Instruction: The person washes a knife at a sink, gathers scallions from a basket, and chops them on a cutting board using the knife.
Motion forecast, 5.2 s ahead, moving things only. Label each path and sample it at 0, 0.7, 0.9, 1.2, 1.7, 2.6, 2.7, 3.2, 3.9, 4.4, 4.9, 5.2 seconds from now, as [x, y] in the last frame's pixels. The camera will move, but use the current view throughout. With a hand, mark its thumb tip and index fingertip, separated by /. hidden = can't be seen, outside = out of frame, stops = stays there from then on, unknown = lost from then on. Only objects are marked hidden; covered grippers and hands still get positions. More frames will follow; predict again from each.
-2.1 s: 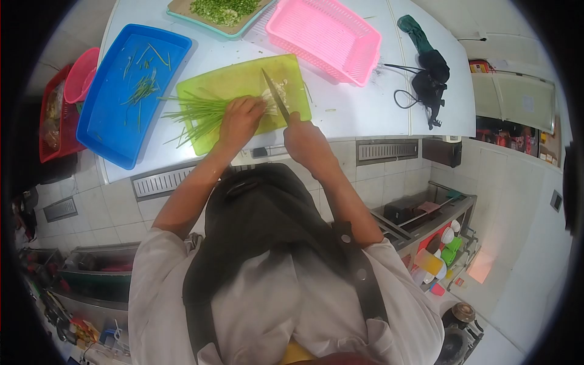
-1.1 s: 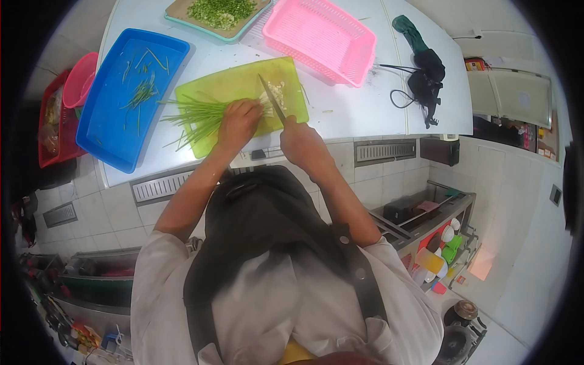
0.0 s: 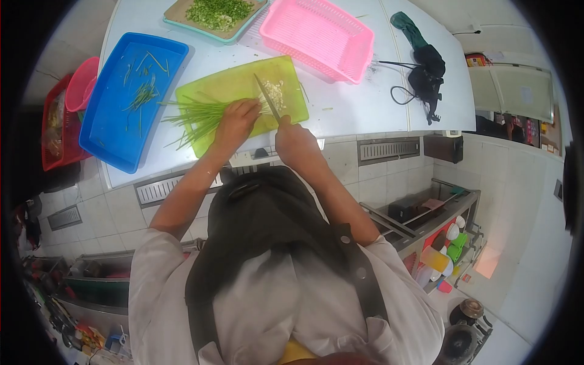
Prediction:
right hand: [285, 135]/[288, 129] [286, 147]/[289, 141] [277, 138]/[282, 132] [283, 131]/[287, 126] [277, 135]/[282, 129] [281, 141]/[285, 133] [278, 140]/[282, 131] [280, 134]/[281, 127] [279, 136]/[283, 125] [278, 136]/[281, 129] [283, 136]/[286, 136] [284, 139]/[287, 135]

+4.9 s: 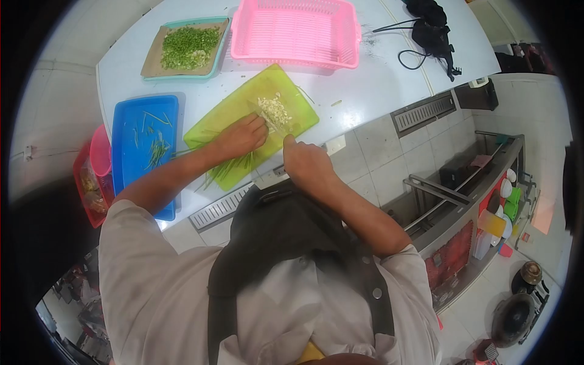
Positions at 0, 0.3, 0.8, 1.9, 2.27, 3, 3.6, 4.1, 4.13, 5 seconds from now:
kitchen knife: [275, 127] [277, 127] [273, 122] [269, 117] [271, 129] [270, 127] [264, 122] [265, 121] [263, 119] [266, 125]
right hand: [292, 155]/[295, 154] [294, 157]/[296, 152] [289, 146]/[290, 140] [292, 142]/[293, 139] [292, 155]/[294, 154] [292, 152]/[293, 148] [288, 149]/[289, 143] [286, 146]/[287, 140] [286, 145]/[287, 140] [290, 150]/[291, 146]

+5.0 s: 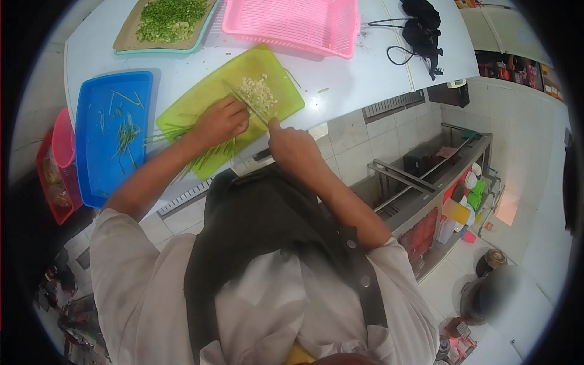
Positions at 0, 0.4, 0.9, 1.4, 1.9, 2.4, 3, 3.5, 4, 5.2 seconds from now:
kitchen knife: [255, 109] [253, 112] [251, 107] [257, 119] [256, 119] [249, 108] [244, 104] [246, 107] [250, 115] [249, 118]
right hand: [279, 138]/[280, 133] [272, 138]/[273, 133] [272, 139]/[274, 133] [277, 148]/[279, 143] [279, 147]/[280, 142] [273, 137]/[274, 132] [266, 132]/[268, 125] [268, 136]/[269, 128] [271, 144]/[272, 138] [270, 147]/[272, 142]

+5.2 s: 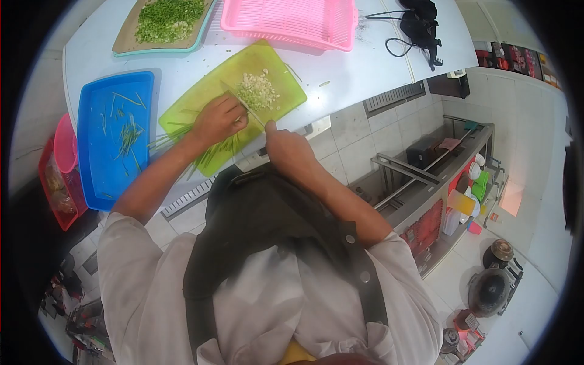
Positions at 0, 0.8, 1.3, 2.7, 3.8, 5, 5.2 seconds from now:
kitchen knife: [252, 113] [242, 100] [243, 101] [247, 112] [239, 106] [249, 118] [241, 108]
right hand: [274, 140]/[276, 135] [262, 127]/[264, 119] [263, 129]/[267, 123] [264, 146]/[272, 136] [261, 131]/[263, 128] [268, 150]/[273, 142] [263, 135]/[264, 131]

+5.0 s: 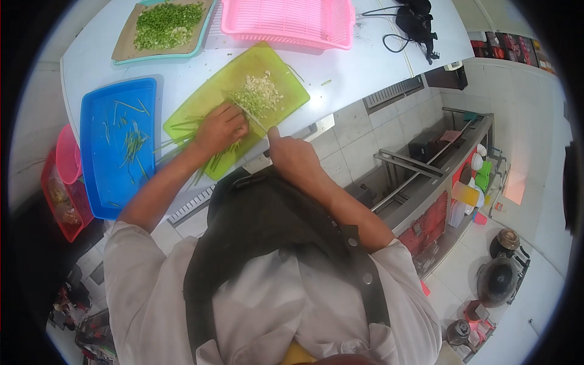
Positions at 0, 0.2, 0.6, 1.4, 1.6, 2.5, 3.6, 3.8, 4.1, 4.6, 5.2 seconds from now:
kitchen knife: [255, 120] [245, 110] [254, 120] [249, 121] [240, 108] [241, 110] [250, 122] [252, 125] [248, 121] [251, 125] [250, 128]
right hand: [275, 150]/[280, 143] [268, 136]/[270, 132] [273, 151]/[278, 143] [271, 148]/[272, 145] [261, 133]/[263, 130] [264, 136]/[265, 132] [273, 150]/[275, 148] [274, 154]/[277, 148] [270, 149]/[272, 147] [274, 151]/[275, 148] [273, 156]/[275, 153]

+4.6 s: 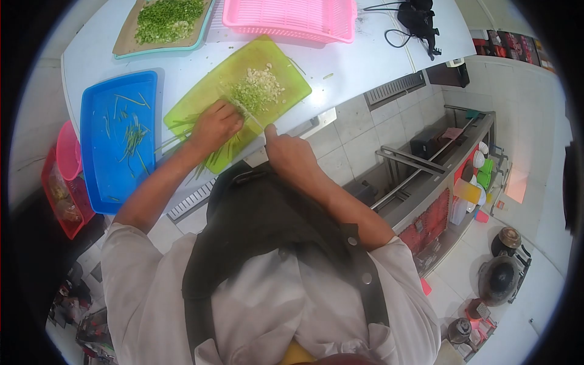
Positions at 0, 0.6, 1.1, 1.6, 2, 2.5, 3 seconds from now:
kitchen knife: [252, 117] [252, 120] [240, 107] [251, 120] [250, 121] [240, 109] [244, 98]
left hand: [238, 124]/[237, 120] [239, 126]/[237, 121] [240, 123]/[238, 120] [237, 125]/[236, 122] [235, 127]/[235, 120] [239, 123]/[237, 120] [237, 126]/[227, 110]
right hand: [275, 143]/[277, 140] [275, 148]/[276, 145] [263, 133]/[265, 129] [274, 147]/[276, 145] [274, 151]/[276, 145] [262, 135]/[263, 131] [268, 128]/[269, 121]

